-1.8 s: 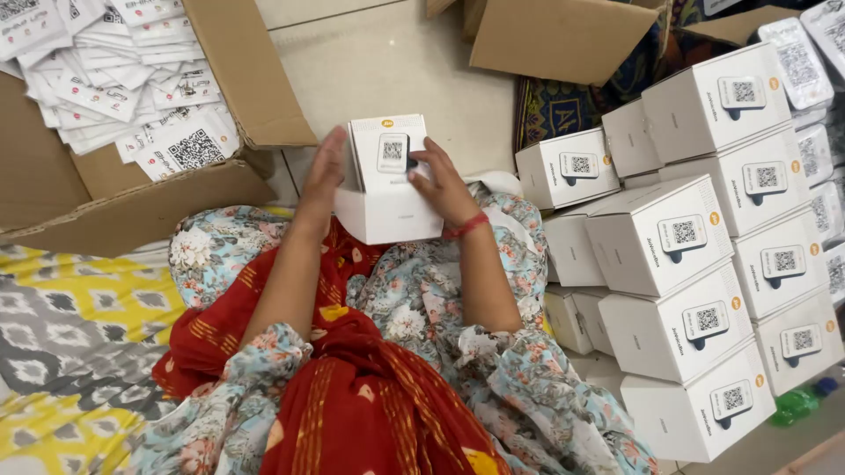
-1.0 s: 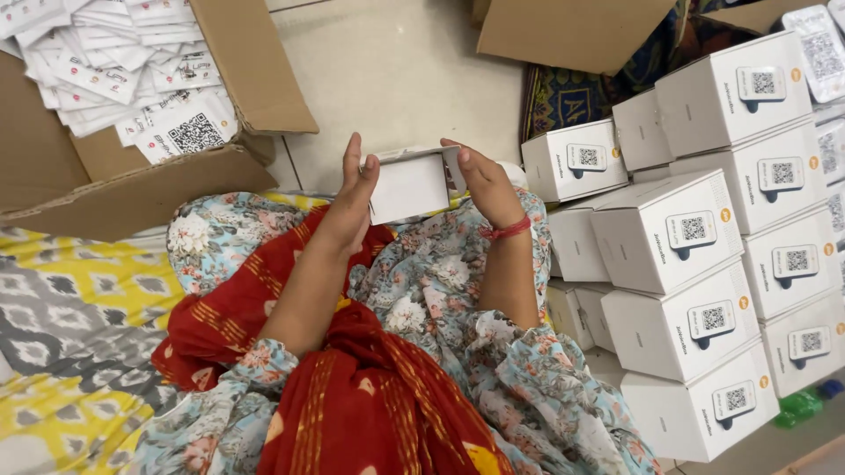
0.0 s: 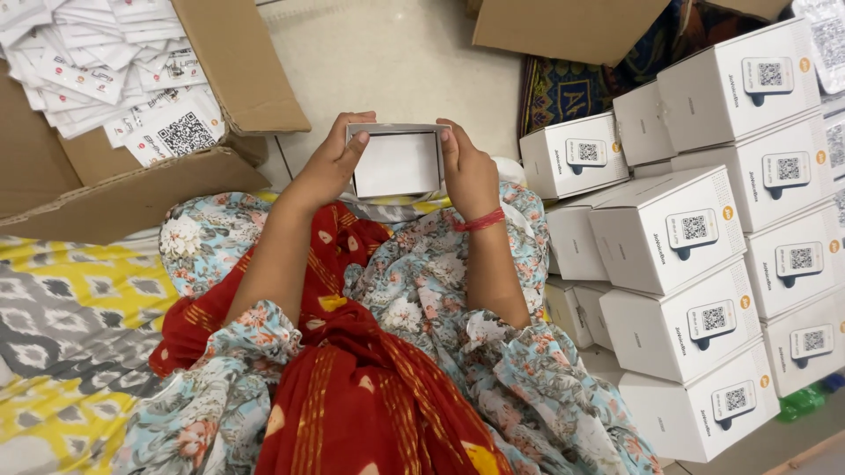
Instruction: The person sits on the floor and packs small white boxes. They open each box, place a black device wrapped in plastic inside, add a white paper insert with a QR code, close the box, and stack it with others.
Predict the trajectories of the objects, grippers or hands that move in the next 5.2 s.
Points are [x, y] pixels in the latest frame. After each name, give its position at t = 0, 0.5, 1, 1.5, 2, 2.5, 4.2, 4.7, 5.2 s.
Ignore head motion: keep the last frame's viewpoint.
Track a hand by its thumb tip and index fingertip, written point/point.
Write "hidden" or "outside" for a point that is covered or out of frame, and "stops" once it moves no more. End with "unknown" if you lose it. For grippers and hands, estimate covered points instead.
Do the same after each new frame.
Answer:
white product box: [396, 160] [404, 159] [408, 155] [402, 181] [583, 119] [606, 161] [620, 167] [599, 178] [599, 178]
white product box: hidden hidden hidden hidden hidden hidden outside [5, 315] [279, 181]
left hand: [367, 133]/[373, 126] [367, 141]/[367, 117] [378, 165]/[369, 153] [382, 186]/[350, 146] [352, 182]/[328, 167] [377, 177]/[352, 157] [44, 328]/outside [21, 320]/[5, 322] [279, 226]/[210, 177]
right hand: [446, 129]/[440, 122] [444, 137]/[438, 124] [441, 164]/[435, 137] [399, 225]/[382, 144] [534, 149]/[577, 86] [534, 174]/[572, 118] [561, 192]/[565, 181] [504, 193]/[508, 180] [341, 241]/[325, 197]

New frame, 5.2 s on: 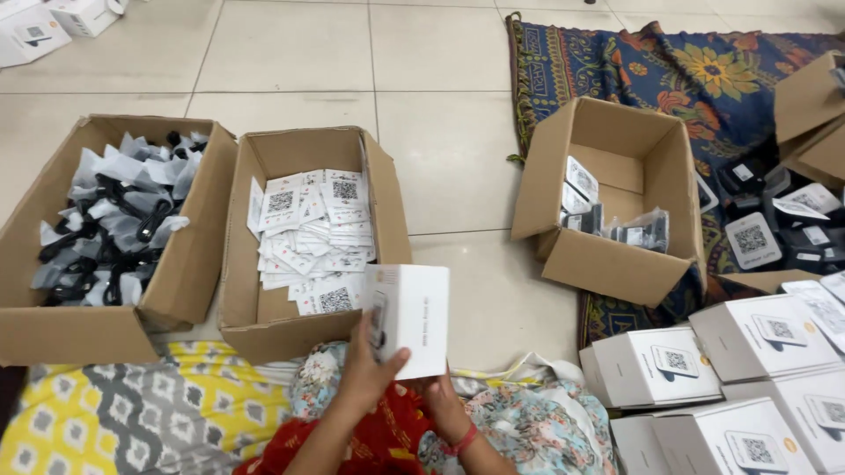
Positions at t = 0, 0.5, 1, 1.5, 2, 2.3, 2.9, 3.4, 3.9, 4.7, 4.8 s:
white product box: [407, 321] [450, 318] [458, 325] [464, 330] [456, 319] [460, 326] [465, 330] [455, 330] [449, 327] [459, 318] [460, 314]
left hand: [401, 351]/[362, 311] [441, 372]/[453, 334] [431, 369]/[446, 352] [445, 381]/[449, 359] [439, 349]/[436, 344] [441, 347]/[439, 342] [444, 347]/[442, 342] [418, 238]/[416, 208] [434, 357]/[432, 320] [429, 341]/[444, 309] [429, 342]/[444, 309]
right hand: [441, 374]/[430, 342] [458, 348]/[437, 349] [456, 371]/[449, 374] [460, 368]/[452, 367] [452, 379]/[458, 355] [442, 384]/[451, 353] [434, 383]/[449, 350] [443, 391]/[443, 348] [431, 393]/[433, 352] [564, 220]/[612, 192] [563, 227]/[607, 196]

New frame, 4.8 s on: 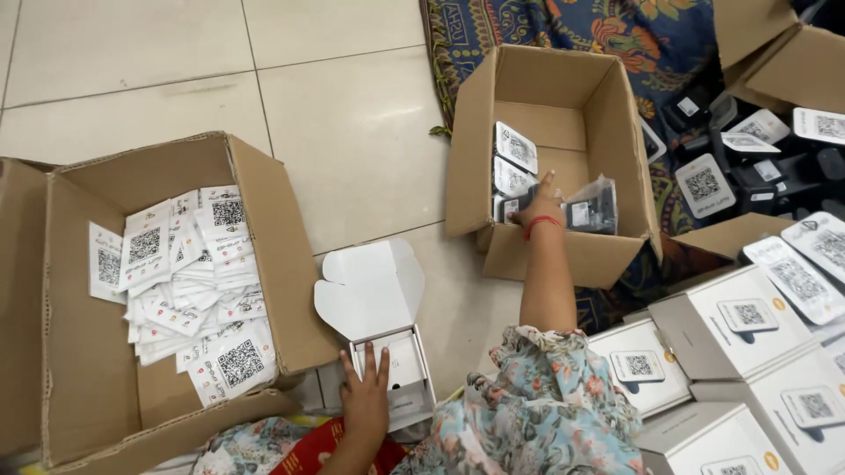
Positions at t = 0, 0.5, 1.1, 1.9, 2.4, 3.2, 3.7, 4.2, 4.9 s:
plastic-wrapped black device with QR face: [523, 207] [538, 210] [570, 232] [400, 430] outside outside outside outside outside
left hand: [370, 391]/[381, 348] [365, 394]/[383, 349] [367, 400]/[383, 354] outside/[337, 417] [337, 441]/[347, 429] [372, 445]/[372, 433] [400, 473]/[401, 454] outside/[395, 434] outside/[378, 467]
right hand: [509, 218]/[555, 173] [537, 213]/[564, 189] [590, 269]/[586, 243] [446, 394]/[426, 381] [432, 423]/[397, 424] outside/[385, 432] [415, 445]/[396, 406] [417, 455]/[407, 410] [412, 472]/[392, 427]

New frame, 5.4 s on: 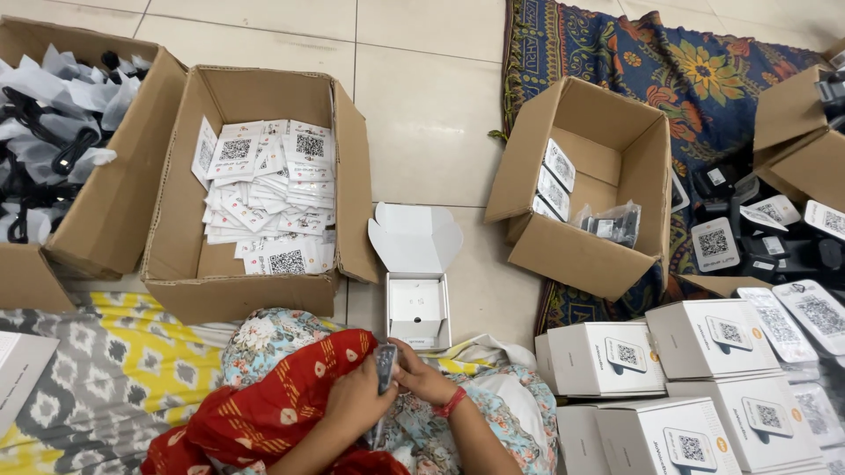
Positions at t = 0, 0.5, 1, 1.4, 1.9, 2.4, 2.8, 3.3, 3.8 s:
plastic-wrapped black device with QR face: [384, 387] [367, 336] [420, 310] [416, 302] [415, 319] [411, 316] [411, 316] [411, 316] hidden
white QR code paper insert: hidden hidden hidden hidden hidden hidden [278, 215] [369, 271] [409, 308]
left hand: [396, 385]/[373, 363] [349, 309]/[368, 312] [409, 289]/[383, 282] [402, 314]/[382, 281] [283, 270]/[280, 259] [285, 276]/[281, 258] [268, 225]/[270, 222] [346, 273]/[348, 265] [379, 343]/[368, 308]
right hand: [393, 366]/[389, 340] [492, 323]/[480, 311] [414, 349]/[435, 305] [413, 346]/[420, 313] [412, 350]/[426, 316] [405, 340]/[422, 308] [402, 340]/[421, 310] [417, 341]/[424, 328] [414, 349]/[432, 325]

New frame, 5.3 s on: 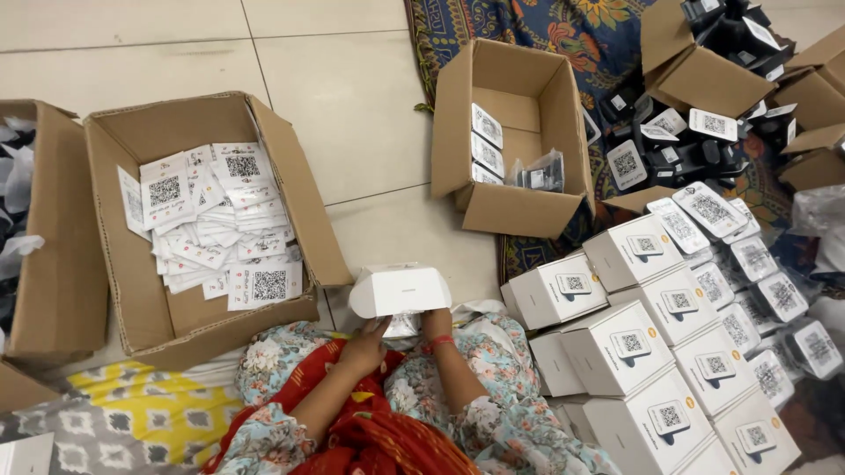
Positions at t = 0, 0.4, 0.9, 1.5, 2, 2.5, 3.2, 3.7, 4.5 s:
white product box: [401, 298] [395, 304] [400, 298] [399, 299] [381, 304] [380, 302] [387, 309] [381, 323] [383, 317]
left hand: [378, 354]/[387, 320] [358, 315]/[338, 289] [373, 322]/[360, 288] [372, 328]/[358, 293] [381, 325]/[357, 306] [340, 305]/[345, 302] [375, 320]/[361, 302] [359, 305]/[349, 299] [353, 314]/[346, 287]
right hand: [424, 306]/[423, 299] [422, 314]/[420, 306] [419, 307]/[421, 293] [428, 322]/[429, 314] [417, 284]/[415, 274] [385, 310]/[383, 300] [387, 320]/[422, 286] [418, 296]/[406, 303] [414, 309]/[418, 288]

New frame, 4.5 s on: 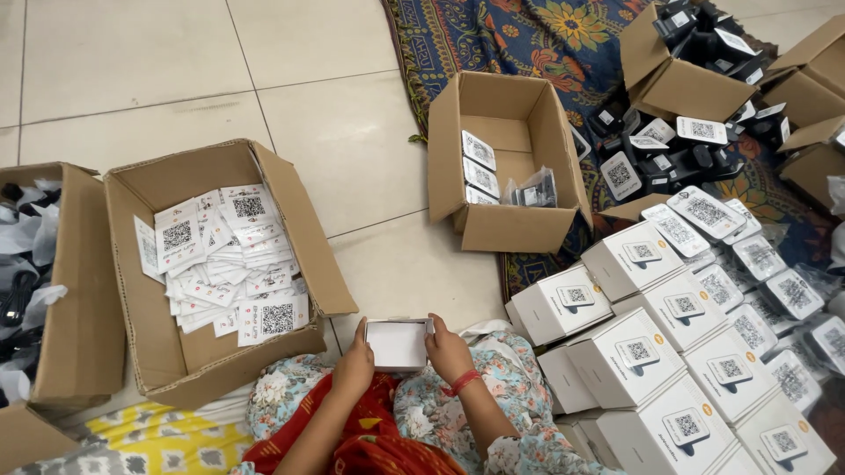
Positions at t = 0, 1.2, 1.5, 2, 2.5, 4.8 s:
white product box: [397, 346] [400, 340] [408, 339] [526, 254] [580, 277] [564, 291]
left hand: [368, 344]/[360, 316] [367, 356]/[358, 324] [373, 353]/[361, 326] [329, 366]/[325, 351] [331, 367]/[328, 356] unknown
right hand: [428, 335]/[431, 314] [390, 375]/[390, 315] [384, 369]/[368, 326] [504, 283]/[513, 246] [549, 294]/[549, 261] [351, 375]/[346, 356]

